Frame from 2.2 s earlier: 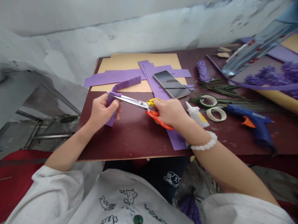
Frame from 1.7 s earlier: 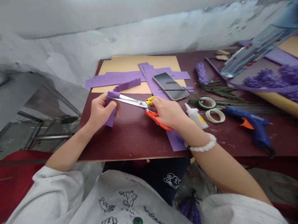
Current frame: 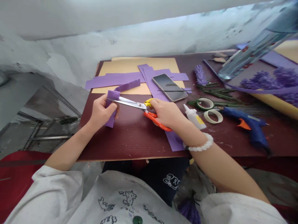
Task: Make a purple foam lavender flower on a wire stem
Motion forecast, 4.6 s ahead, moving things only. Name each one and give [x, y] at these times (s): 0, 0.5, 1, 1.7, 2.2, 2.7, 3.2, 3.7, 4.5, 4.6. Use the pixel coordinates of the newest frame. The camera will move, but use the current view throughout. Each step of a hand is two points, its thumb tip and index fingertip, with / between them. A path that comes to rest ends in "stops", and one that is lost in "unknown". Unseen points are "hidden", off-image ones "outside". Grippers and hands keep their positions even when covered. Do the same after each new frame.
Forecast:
fringed purple foam strip: [113, 95] [115, 95] [113, 93] [112, 93] [115, 92] [112, 91] [116, 91] [114, 90] [114, 89] [116, 88]
right hand: [145, 112]/[147, 106] [147, 112]/[152, 111] [144, 112]/[148, 106] [144, 112]/[147, 105] [147, 111]/[151, 109] [144, 111]/[147, 106] [146, 111]/[149, 107] [143, 112]/[147, 106] stops

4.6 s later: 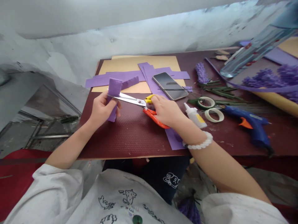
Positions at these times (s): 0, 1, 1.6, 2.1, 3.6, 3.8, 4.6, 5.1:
fringed purple foam strip: [115, 86] [114, 85] [116, 86] [114, 85] [117, 84] [116, 83] [118, 84] [115, 81]

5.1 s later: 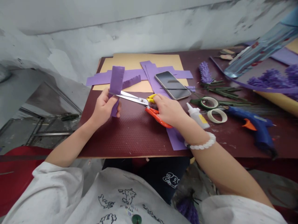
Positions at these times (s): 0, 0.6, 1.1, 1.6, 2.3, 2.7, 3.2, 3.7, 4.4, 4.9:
fringed purple foam strip: [117, 78] [122, 80] [122, 80] [117, 77] [125, 78] [119, 76] [123, 78] [117, 75] [121, 74] [122, 77]
left hand: [120, 96]/[117, 96] [122, 101]/[118, 101] [122, 102]/[118, 102] [118, 100]/[117, 100] [123, 102]/[120, 102] [118, 101]/[117, 101] [123, 101]/[120, 103] [119, 99]/[117, 100] stops
right hand: [146, 109]/[149, 103] [146, 109]/[150, 104] [147, 110]/[150, 105] [145, 110]/[148, 102] [148, 109]/[154, 108] [145, 110]/[149, 103] [148, 110]/[151, 105] [145, 109]/[148, 101] [146, 109]/[149, 103] [147, 110]/[152, 105]

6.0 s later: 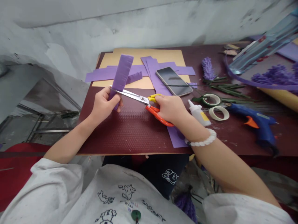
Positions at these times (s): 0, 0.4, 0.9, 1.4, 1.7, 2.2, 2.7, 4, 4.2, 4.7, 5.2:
fringed purple foam strip: [123, 71] [121, 68] [125, 68] [125, 68] [118, 64] [124, 68] [117, 63] [121, 63] [123, 64] stops
left hand: [122, 96]/[118, 98] [118, 93]/[116, 92] [123, 93]/[119, 95] [118, 94]/[116, 96] [119, 91]/[117, 92] [123, 93]/[121, 98] [119, 93]/[117, 92] [122, 94]/[120, 97] [122, 96]/[120, 99] [121, 96]/[119, 98] [123, 96]/[122, 97]
right hand: [147, 106]/[152, 103] [145, 106]/[148, 98] [148, 106]/[151, 102] stops

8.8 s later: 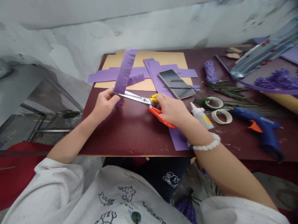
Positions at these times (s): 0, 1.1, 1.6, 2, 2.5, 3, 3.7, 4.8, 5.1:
scissors with orange and yellow handles: [147, 101] [147, 100] [148, 101] [148, 102] [150, 99] [151, 99] [149, 101] [148, 100] [162, 89]
fringed purple foam strip: [126, 67] [134, 63] [131, 61] [128, 68] [121, 61] [125, 66] [125, 69] [123, 75] [114, 72]
left hand: [123, 96]/[123, 99] [124, 95]/[123, 98] [125, 94]/[124, 96] [124, 94]/[123, 98] [119, 89]/[120, 91] [122, 91]/[123, 96] [127, 94]/[124, 98] [123, 95]/[122, 96] [116, 91]/[117, 88]
right hand: [148, 108]/[151, 101] [149, 107]/[152, 102] [149, 108]/[153, 103] [151, 108]/[156, 106] [151, 106]/[156, 101] [153, 107]/[156, 105] [151, 108]/[154, 105] [150, 106]/[154, 100] [165, 96]/[167, 90]

